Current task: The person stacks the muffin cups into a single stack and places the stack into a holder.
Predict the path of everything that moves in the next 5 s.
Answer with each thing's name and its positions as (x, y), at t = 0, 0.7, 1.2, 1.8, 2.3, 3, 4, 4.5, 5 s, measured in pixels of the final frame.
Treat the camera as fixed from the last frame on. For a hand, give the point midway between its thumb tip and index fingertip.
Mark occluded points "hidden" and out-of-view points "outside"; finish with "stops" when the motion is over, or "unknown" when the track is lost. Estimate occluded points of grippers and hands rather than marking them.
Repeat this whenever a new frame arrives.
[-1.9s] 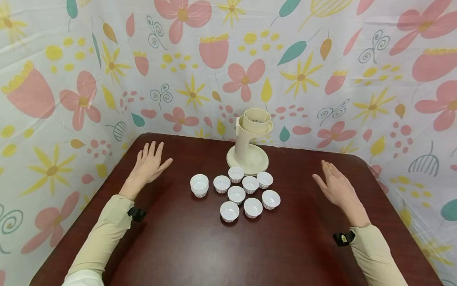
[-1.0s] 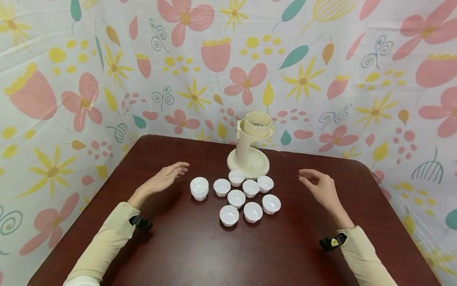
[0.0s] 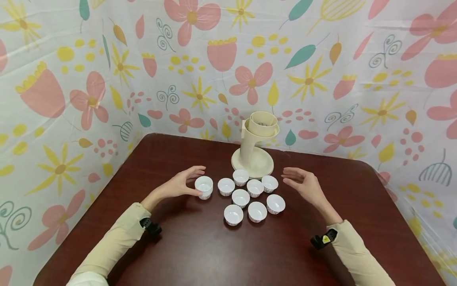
right hand: (291, 174) (284, 175) (277, 174) (270, 173) (263, 175) (257, 177) (252, 174) (249, 175) (249, 178)

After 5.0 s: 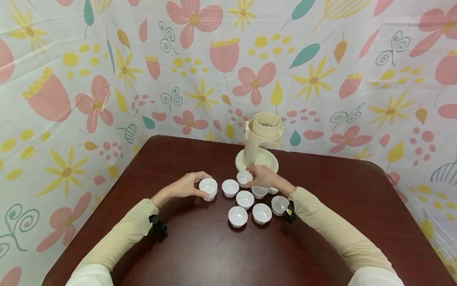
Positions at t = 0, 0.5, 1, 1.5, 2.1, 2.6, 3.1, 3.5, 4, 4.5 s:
white fluted muffin cup: (244, 179) (243, 178) (242, 178) (242, 177) (243, 173) (242, 171) (239, 172) (237, 172) (232, 175) (229, 175)
right hand: (253, 179) (254, 182) (248, 177) (249, 176) (250, 173) (249, 170) (246, 172) (243, 171) (238, 175) (235, 175)

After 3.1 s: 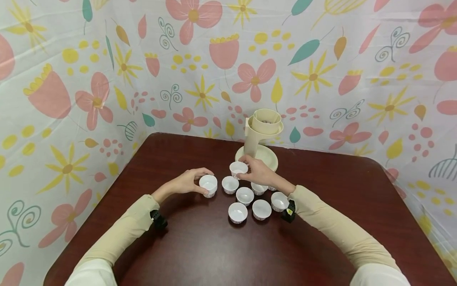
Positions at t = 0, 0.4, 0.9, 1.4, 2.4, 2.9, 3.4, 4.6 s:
white fluted muffin cup: (239, 169) (237, 169) (232, 171) (229, 171) (221, 176) (218, 179) (214, 178) (208, 181)
right hand: (245, 169) (243, 168) (238, 171) (235, 172) (227, 176) (224, 178) (221, 178) (216, 179)

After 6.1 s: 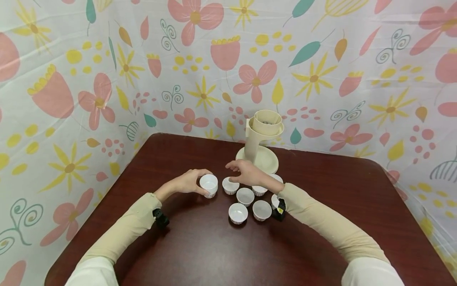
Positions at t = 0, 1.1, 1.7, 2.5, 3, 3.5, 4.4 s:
right hand: (235, 174) (240, 184) (240, 185) (239, 185) (238, 183) (236, 181) (237, 178)

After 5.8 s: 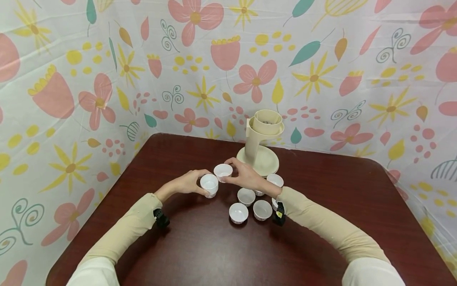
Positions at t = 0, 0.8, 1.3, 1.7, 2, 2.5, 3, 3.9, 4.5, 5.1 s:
white fluted muffin cup: (223, 172) (217, 174) (214, 175) (211, 177) (209, 178) (209, 182) stops
right hand: (230, 172) (224, 174) (221, 175) (218, 176) (217, 177) (218, 182) (220, 178) (232, 177) (235, 182) (238, 188)

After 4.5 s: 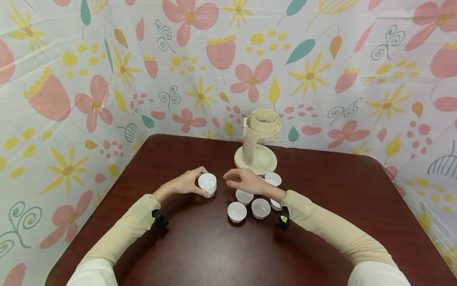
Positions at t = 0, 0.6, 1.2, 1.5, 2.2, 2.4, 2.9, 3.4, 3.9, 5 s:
white fluted muffin cup: (237, 212) (237, 212) (237, 212) (237, 212) (237, 212) (236, 211) (234, 209) (230, 202) (231, 199) (228, 193)
right hand: (232, 181) (236, 187) (239, 199) (242, 203) (244, 210) (243, 211) (241, 209) (237, 203) (237, 199) (234, 193)

